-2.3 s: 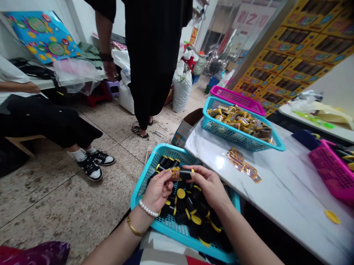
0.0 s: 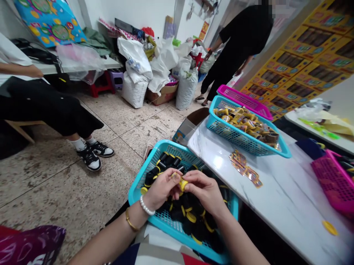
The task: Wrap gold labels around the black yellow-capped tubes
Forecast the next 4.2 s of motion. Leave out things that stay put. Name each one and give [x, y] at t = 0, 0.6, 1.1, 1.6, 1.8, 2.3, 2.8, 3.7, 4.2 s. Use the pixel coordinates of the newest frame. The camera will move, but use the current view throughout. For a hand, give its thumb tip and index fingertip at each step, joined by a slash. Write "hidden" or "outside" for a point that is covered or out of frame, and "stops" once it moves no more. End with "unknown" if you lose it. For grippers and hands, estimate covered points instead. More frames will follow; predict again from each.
black tube with yellow cap: [182, 183] [181, 187] [182, 184] [234, 146] hidden hidden hidden hidden hidden
gold label sleeve: [180, 181] [180, 185] [182, 182] [233, 146] hidden hidden hidden hidden hidden
gold label sleeve: hidden hidden [189, 162] hidden hidden hidden hidden [202, 188] [192, 191]
left hand: [181, 174]/[183, 176] [181, 173]/[180, 183] [181, 174]/[180, 182] [181, 174]/[180, 179] [179, 172]/[177, 176] [177, 172]/[175, 175] [208, 181]/[201, 182] [210, 198]/[201, 188] [199, 185]/[189, 193]
right hand: [186, 185]/[186, 181] [186, 186]/[186, 182] [180, 193]/[183, 169] [240, 148]/[234, 142] [277, 119]/[288, 107] [210, 181]/[205, 176] [246, 158]/[241, 158] [210, 206]/[203, 206] [200, 182]/[198, 194]

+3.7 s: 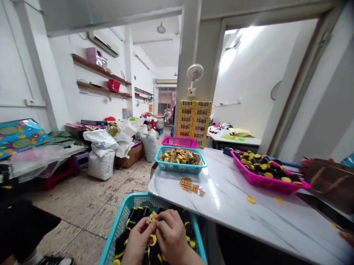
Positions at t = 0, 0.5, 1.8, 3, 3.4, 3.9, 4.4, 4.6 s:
gold label sleeve: [152, 217] [149, 226] [147, 215] [133, 215] [139, 220] stops
left hand: [157, 221]/[157, 221] [149, 216]/[148, 231] [141, 215]/[140, 215] [133, 214]/[135, 214] [138, 217]/[141, 216] stops
right hand: [159, 228]/[154, 231] [152, 214]/[156, 228] [151, 218]/[153, 223] [152, 237]/[152, 231] [150, 212]/[149, 207] [147, 215]/[148, 209] stops

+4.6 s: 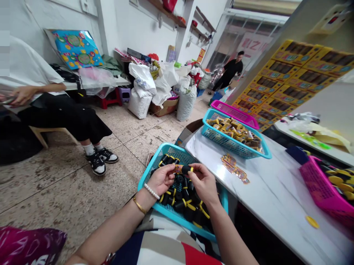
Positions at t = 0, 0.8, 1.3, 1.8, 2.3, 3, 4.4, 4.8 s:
gold label sleeve: [179, 169] [185, 175] [180, 175] [184, 171] [181, 179] [179, 178] hidden hidden
black tube with yellow cap: [186, 169] [188, 176] [182, 175] [185, 172] [182, 180] [179, 180] hidden hidden
left hand: [175, 165]/[178, 166] [182, 169]/[182, 167] [185, 173]/[185, 170] [183, 171]/[182, 161] [181, 169]/[179, 179] [180, 168]/[178, 179] unknown
right hand: [188, 170]/[190, 167] [192, 180]/[191, 171] [188, 180]/[186, 172] [187, 175]/[188, 172] [184, 181]/[183, 174] [182, 181]/[180, 179] [238, 159]/[234, 159] [243, 153]/[238, 154]

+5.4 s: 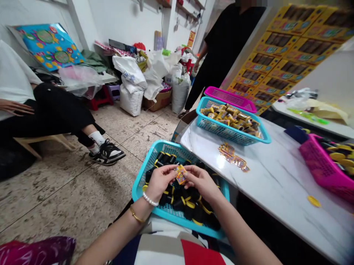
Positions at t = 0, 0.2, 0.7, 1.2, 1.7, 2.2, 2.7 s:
gold label sleeve: [180, 174] [184, 175] [182, 177] [180, 179] [181, 173] [182, 174] [174, 170]
left hand: [180, 172]/[179, 168] [181, 173]/[179, 174] [181, 173]/[179, 175] [177, 169]/[175, 172] [174, 167]/[176, 173] [179, 172]/[179, 171] [172, 167]/[172, 168]
right hand: [184, 174]/[184, 172] [184, 176]/[188, 182] [205, 159]/[207, 154] [186, 166]/[183, 175] [186, 167]/[186, 178] [184, 171]/[184, 180] [185, 208]/[182, 202]

